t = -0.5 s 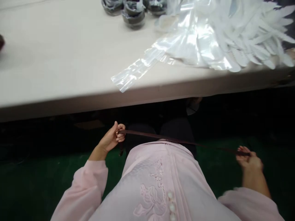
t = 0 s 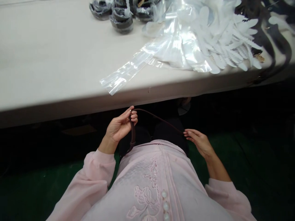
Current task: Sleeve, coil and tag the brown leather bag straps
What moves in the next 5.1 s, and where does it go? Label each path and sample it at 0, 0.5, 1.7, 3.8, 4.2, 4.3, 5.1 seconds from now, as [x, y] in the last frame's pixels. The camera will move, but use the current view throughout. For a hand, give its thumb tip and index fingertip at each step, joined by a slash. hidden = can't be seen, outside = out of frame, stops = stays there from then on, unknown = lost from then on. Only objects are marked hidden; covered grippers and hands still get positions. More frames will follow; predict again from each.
brown leather strap with gold clasp: [150, 114] [152, 125] [140, 129] [147, 125] [144, 128] [143, 127] [152, 141]
long clear plastic sleeve: [126, 75] [126, 75] [126, 75] [155, 106] [154, 100] [155, 100] [172, 96]
left hand: [130, 113]/[132, 107] [145, 111]/[144, 107] [128, 122]/[132, 122] [157, 126]/[160, 126] [155, 127]/[152, 131] [154, 127]/[151, 131] [164, 150]/[156, 153]
right hand: [188, 133]/[186, 132] [149, 132]/[145, 138] unknown

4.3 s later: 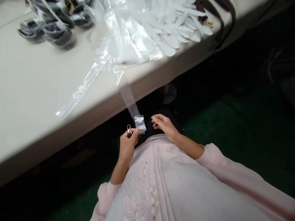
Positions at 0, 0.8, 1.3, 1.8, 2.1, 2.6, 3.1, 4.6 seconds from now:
brown leather strap with gold clasp: [129, 133] [142, 142] [136, 140] [121, 126] [134, 123] [142, 130] [135, 130] [145, 138]
long clear plastic sleeve: [130, 102] [141, 93] [237, 70] [209, 129] [175, 111] [162, 118] [154, 116] [160, 117]
left hand: [139, 129]/[139, 133] [155, 146]/[151, 151] [144, 141]/[141, 144] [131, 126]/[129, 129] [146, 120]/[144, 123] [154, 128]/[153, 126] [147, 126]/[147, 130] [148, 139]/[149, 133]
right hand: [151, 117]/[150, 119] [150, 93]/[130, 103] outside outside [192, 110]/[188, 109] [156, 124]/[158, 126] [161, 119]/[161, 117] [156, 123]/[157, 127]

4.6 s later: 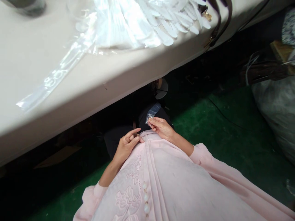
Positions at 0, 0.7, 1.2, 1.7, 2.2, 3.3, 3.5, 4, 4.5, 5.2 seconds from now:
brown leather strap with gold clasp: [137, 134] [145, 126] [144, 126] [144, 125] [145, 120] [152, 115] [149, 117] [146, 121] [146, 120] [149, 116]
long clear plastic sleeve: [153, 113] [154, 112] [152, 113] [154, 111] [155, 110] [162, 105] [157, 109] [155, 111] stops
left hand: [140, 135]/[141, 129] [145, 128]/[143, 124] [144, 122]/[140, 118] [144, 126]/[144, 130] [146, 123]/[145, 125] [149, 121]/[148, 118] [150, 121]/[148, 115] [146, 123]/[146, 111] [147, 124]/[145, 111] [151, 119]/[147, 115]
right hand: [149, 119]/[150, 123] [151, 117]/[149, 120] [147, 120]/[145, 125] [149, 118]/[147, 121] [148, 118]/[148, 122] [159, 110]/[160, 115] [152, 117]/[153, 120] [150, 122]/[148, 124] [150, 120]/[149, 121] [150, 120]/[148, 121]

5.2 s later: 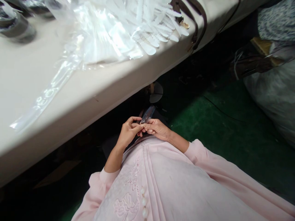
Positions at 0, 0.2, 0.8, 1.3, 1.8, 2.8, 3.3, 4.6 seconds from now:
brown leather strap with gold clasp: [143, 122] [144, 122] [144, 124] [144, 124] [145, 124] [145, 123] [147, 126] [147, 123]
long clear plastic sleeve: [148, 114] [148, 114] [148, 114] [148, 114] [149, 114] [152, 115] [156, 113] [152, 115]
left hand: [145, 125]/[142, 121] [145, 125]/[144, 122] [145, 126]/[145, 125] [146, 127]/[145, 125] [146, 126]/[146, 124] [146, 125]/[142, 124] [148, 129]/[148, 131] [146, 127]/[146, 127]
right hand: [144, 126]/[143, 127] [145, 126]/[144, 127] [147, 126]/[147, 125] [147, 124]/[147, 126] [149, 125]/[149, 129] [149, 121]/[146, 121] [151, 120]/[148, 121] [150, 130]/[149, 132]

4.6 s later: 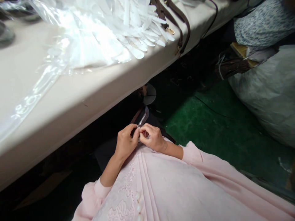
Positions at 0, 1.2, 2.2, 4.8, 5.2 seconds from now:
long clear plastic sleeve: [144, 117] [145, 114] [147, 117] hidden [137, 123]
left hand: [139, 129]/[140, 130] [140, 125]/[140, 123] [143, 129]/[145, 125] unknown
right hand: [143, 132]/[143, 134] [141, 137]/[140, 140] [148, 125]/[147, 126] unknown

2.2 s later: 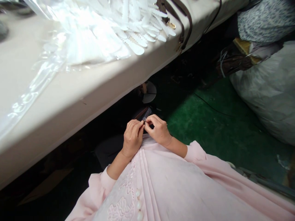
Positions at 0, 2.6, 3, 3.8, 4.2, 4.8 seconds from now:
brown leather strap with gold clasp: [144, 122] hidden [137, 118] [144, 118] [155, 113] [152, 139]
long clear plastic sleeve: [147, 115] hidden [137, 121] [148, 111] [181, 89] [155, 117]

